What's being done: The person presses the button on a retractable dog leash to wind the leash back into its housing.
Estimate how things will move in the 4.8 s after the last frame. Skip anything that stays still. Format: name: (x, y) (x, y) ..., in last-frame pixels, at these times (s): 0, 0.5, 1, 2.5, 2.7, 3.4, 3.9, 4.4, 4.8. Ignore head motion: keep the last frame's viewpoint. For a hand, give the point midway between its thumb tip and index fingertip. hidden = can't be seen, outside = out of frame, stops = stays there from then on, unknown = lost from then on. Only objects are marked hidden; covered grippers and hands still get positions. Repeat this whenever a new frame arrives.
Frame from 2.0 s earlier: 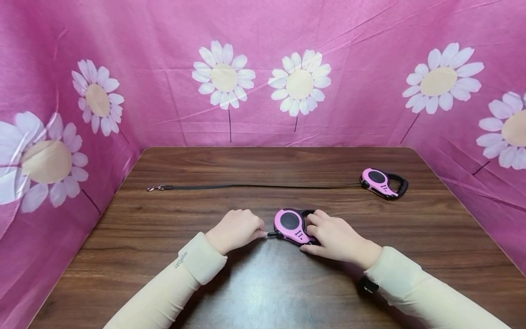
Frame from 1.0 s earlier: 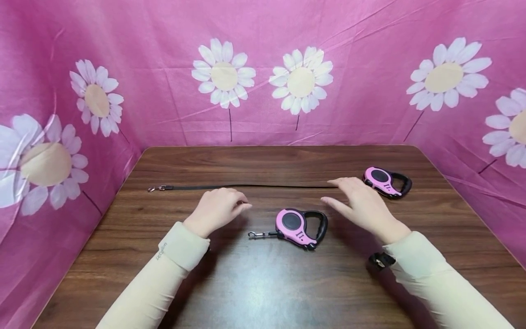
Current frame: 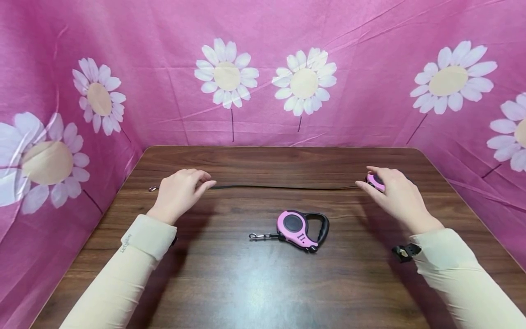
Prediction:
pink and black retractable dog leash: (381, 184) (381, 184) (381, 184) (385, 184) (387, 184) (390, 185) (388, 186) (393, 178) (393, 179)
left hand: (215, 181) (201, 179) (195, 177) (178, 190) (175, 194) (173, 185) (164, 176) (158, 177) (157, 177)
right hand: (371, 176) (381, 176) (389, 178) (399, 199) (398, 202) (400, 202) (404, 201) (409, 198) (410, 199)

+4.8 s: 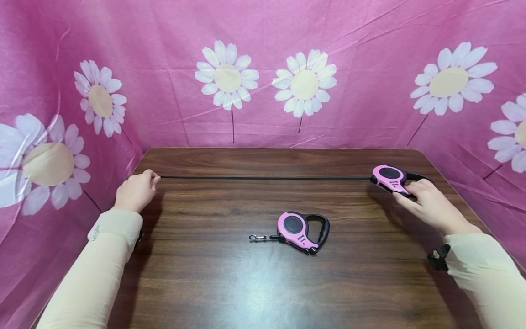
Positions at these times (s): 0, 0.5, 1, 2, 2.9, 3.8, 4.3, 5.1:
pink and black retractable dog leash: (394, 180) (392, 182) (386, 182) (379, 180) (377, 181) (372, 179) (368, 180) (360, 179)
left hand: (158, 178) (163, 178) (167, 178) (176, 179) (175, 180) (181, 180) (184, 179) (191, 180)
right hand: (411, 200) (407, 197) (400, 198) (393, 196) (391, 197) (386, 194) (383, 194) (376, 195)

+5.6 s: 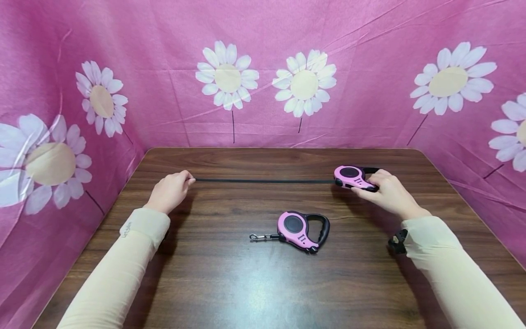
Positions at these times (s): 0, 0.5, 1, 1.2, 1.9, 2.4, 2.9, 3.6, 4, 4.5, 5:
pink and black retractable dog leash: (354, 178) (351, 179) (348, 179) (347, 179) (344, 178) (343, 178) (341, 178) (341, 179) stops
left hand: (194, 180) (197, 180) (198, 180) (199, 180) (201, 180) (201, 179) (203, 180) stops
right hand: (370, 193) (366, 193) (363, 193) (362, 193) (359, 192) (358, 191) (355, 191) stops

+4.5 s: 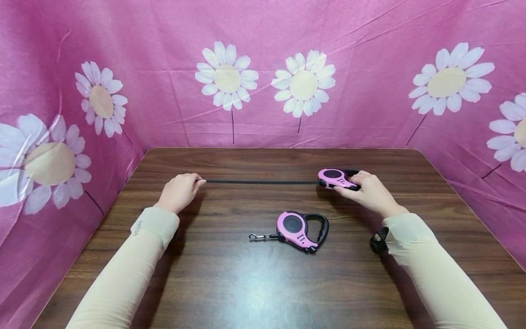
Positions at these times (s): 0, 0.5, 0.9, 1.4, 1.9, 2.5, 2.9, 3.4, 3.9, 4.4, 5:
pink and black retractable dog leash: (337, 179) (336, 180) (334, 180) (332, 181) (332, 182) (331, 182) (330, 183) (328, 185) (326, 185) stops
right hand: (350, 191) (351, 190) (346, 187) (344, 185) (343, 186) (344, 192) (343, 191) (341, 191) (340, 193) (338, 193) (335, 193)

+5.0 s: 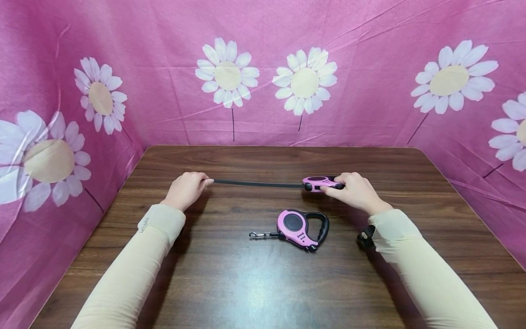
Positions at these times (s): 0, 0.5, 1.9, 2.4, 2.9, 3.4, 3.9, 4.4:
left hand: (213, 182) (215, 181) (225, 185) (231, 183) (232, 183) (232, 183) (236, 184) (240, 184)

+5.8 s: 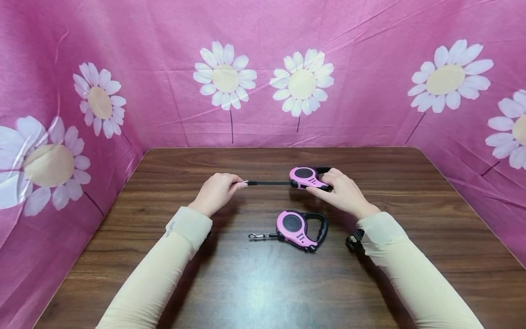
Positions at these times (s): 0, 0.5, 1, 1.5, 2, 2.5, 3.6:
left hand: (250, 186) (256, 186) (260, 187) (263, 185) (266, 186) (267, 187) unknown

